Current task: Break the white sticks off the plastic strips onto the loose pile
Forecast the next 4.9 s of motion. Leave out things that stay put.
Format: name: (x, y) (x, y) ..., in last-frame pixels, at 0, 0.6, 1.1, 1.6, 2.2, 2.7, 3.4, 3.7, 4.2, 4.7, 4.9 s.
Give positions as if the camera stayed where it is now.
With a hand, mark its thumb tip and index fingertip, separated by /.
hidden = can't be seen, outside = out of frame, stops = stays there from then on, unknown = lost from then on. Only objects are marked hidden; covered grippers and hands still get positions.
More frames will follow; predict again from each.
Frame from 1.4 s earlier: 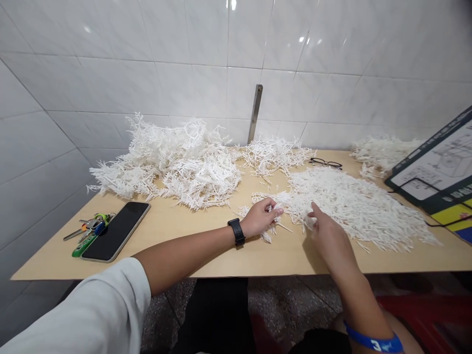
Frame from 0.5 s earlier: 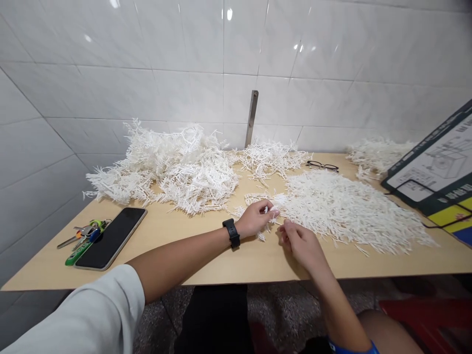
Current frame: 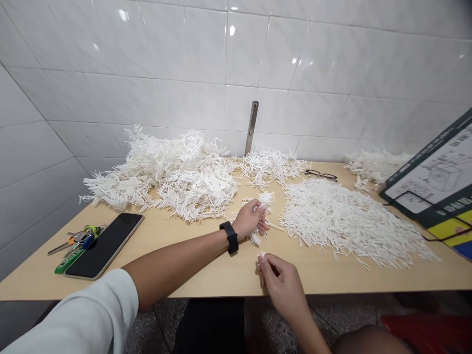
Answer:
white plastic strip with sticks: (263, 202) (271, 223) (270, 229) (268, 207) (275, 225) (266, 204) (260, 202) (270, 215) (281, 228) (275, 226) (274, 224)
left hand: (272, 209)/(265, 216) (281, 230)/(274, 228) (274, 214)/(266, 220) (274, 213)/(266, 219) (277, 225)/(270, 229) (268, 214)/(263, 218) (263, 209)/(260, 216) (269, 221)/(265, 226) (273, 229)/(271, 235) (278, 224)/(272, 225) (282, 227)/(271, 230)
right hand: (265, 252)/(266, 272) (279, 225)/(277, 239) (268, 240)/(268, 257) (307, 224)/(307, 208) (280, 228)/(285, 251) (268, 267)/(270, 294) (282, 230)/(279, 227) (298, 223)/(290, 223) (277, 229)/(279, 233) (269, 230)/(272, 234) (269, 228)/(272, 235)

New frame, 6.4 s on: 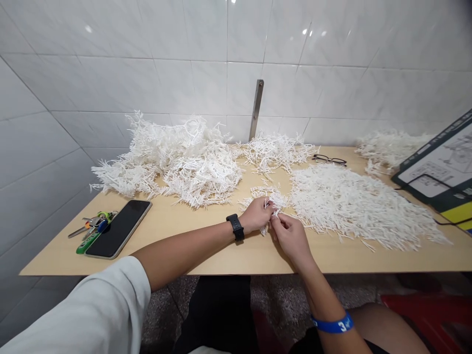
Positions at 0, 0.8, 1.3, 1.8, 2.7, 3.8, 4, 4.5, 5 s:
white plastic strip with sticks: (272, 207) (275, 202) (278, 207) (266, 190) (263, 193) (264, 194) (270, 197) (266, 198) (268, 201)
left hand: (276, 206)/(272, 210) (277, 203)/(269, 210) (289, 207)/(279, 223) (269, 192)/(270, 203) (269, 190)/(270, 199) (270, 191)/(272, 199) (277, 198)/(277, 205) (270, 198)/(271, 207) (271, 205)/(269, 214)
right hand: (270, 217)/(276, 234) (285, 198)/(274, 215) (274, 210)/(279, 224) (264, 226)/(269, 238) (264, 218)/(265, 235) (290, 215)/(286, 212) (285, 203)/(277, 215) (294, 226)/(284, 217) (273, 200)/(271, 205)

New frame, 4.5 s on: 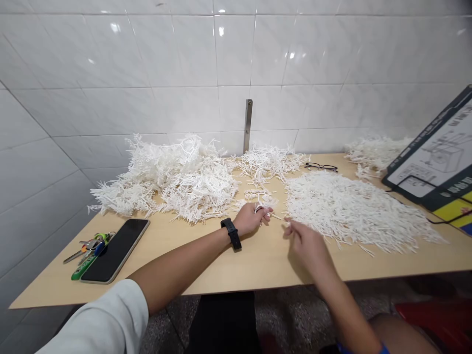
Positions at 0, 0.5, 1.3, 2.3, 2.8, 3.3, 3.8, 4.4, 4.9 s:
left hand: (267, 210)/(269, 218) (268, 216)/(267, 225) (270, 209)/(261, 218) (267, 207)/(259, 215) (273, 213)/(265, 223) (268, 209)/(261, 218) (272, 211)/(263, 221) (266, 204)/(259, 214) (270, 208)/(263, 218)
right hand: (292, 236)/(282, 227) (269, 212)/(268, 216) (289, 239)/(287, 255) (286, 232)/(286, 245) (274, 216)/(277, 237) (269, 239)/(282, 253) (283, 213)/(286, 235) (279, 229)/(280, 242) (274, 216)/(280, 233)

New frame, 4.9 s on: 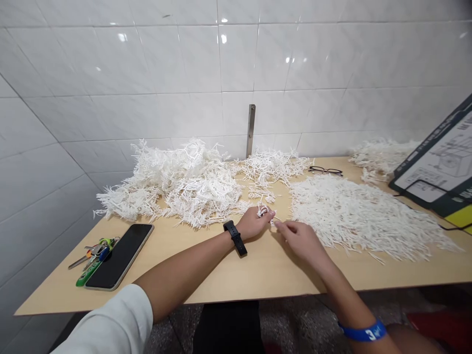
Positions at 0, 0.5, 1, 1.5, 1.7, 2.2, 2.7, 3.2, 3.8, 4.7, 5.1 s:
white plastic strip with sticks: (264, 211) (263, 209) (272, 200) hidden hidden hidden hidden hidden hidden hidden hidden
left hand: (275, 213)/(268, 223) (274, 212)/(271, 219) (271, 210)/(276, 206) (265, 221)/(269, 216) (267, 227)/(272, 225) (263, 233)/(270, 231) (260, 233)/(272, 225) (261, 230)/(269, 229) (260, 223)/(268, 219) stops
right hand: (280, 221)/(285, 238) (301, 235)/(292, 228) (284, 225)/(277, 225) (280, 226)/(275, 227) (272, 230)/(271, 227) (275, 239)/(275, 245) (275, 233)/(273, 231) (267, 237)/(268, 244) (276, 253)/(281, 265) (274, 250)/(279, 259) (272, 233)/(269, 231)

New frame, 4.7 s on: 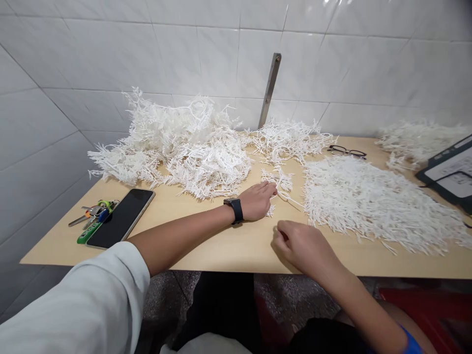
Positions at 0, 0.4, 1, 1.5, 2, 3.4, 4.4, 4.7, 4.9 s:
small bunch of white sticks: (271, 210) (271, 210) (271, 210) (271, 210) (271, 210) (278, 213) (280, 221) stops
left hand: (267, 201)/(276, 197) (270, 201)/(277, 198) (269, 201)/(277, 198) (269, 200)/(278, 198) (269, 200)/(278, 197) (280, 201)/(285, 202) (282, 210)/(288, 203) stops
right hand: (281, 228)/(285, 237) (280, 212)/(276, 209) (278, 223)/(282, 230) (287, 210)/(283, 208) (282, 218)/(286, 227) (283, 210)/(280, 216) (289, 224)/(292, 235) (295, 218)/(298, 230) (283, 221)/(295, 227)

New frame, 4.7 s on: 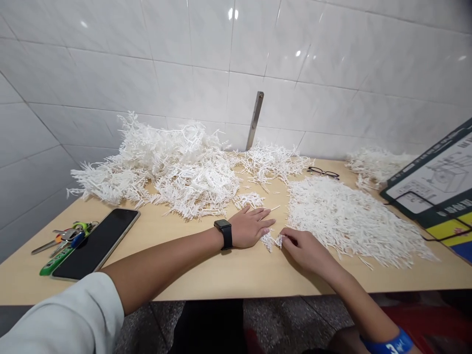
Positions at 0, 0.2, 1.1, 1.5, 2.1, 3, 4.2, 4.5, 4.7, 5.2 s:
right hand: (283, 238)/(286, 250) (271, 242)/(282, 247) (286, 245)/(278, 241) (318, 227)/(304, 210) (273, 249)/(265, 251) (269, 245)/(268, 246) (270, 253)/(268, 251) (276, 259)/(273, 268) (303, 253)/(294, 251) (266, 242)/(263, 240)

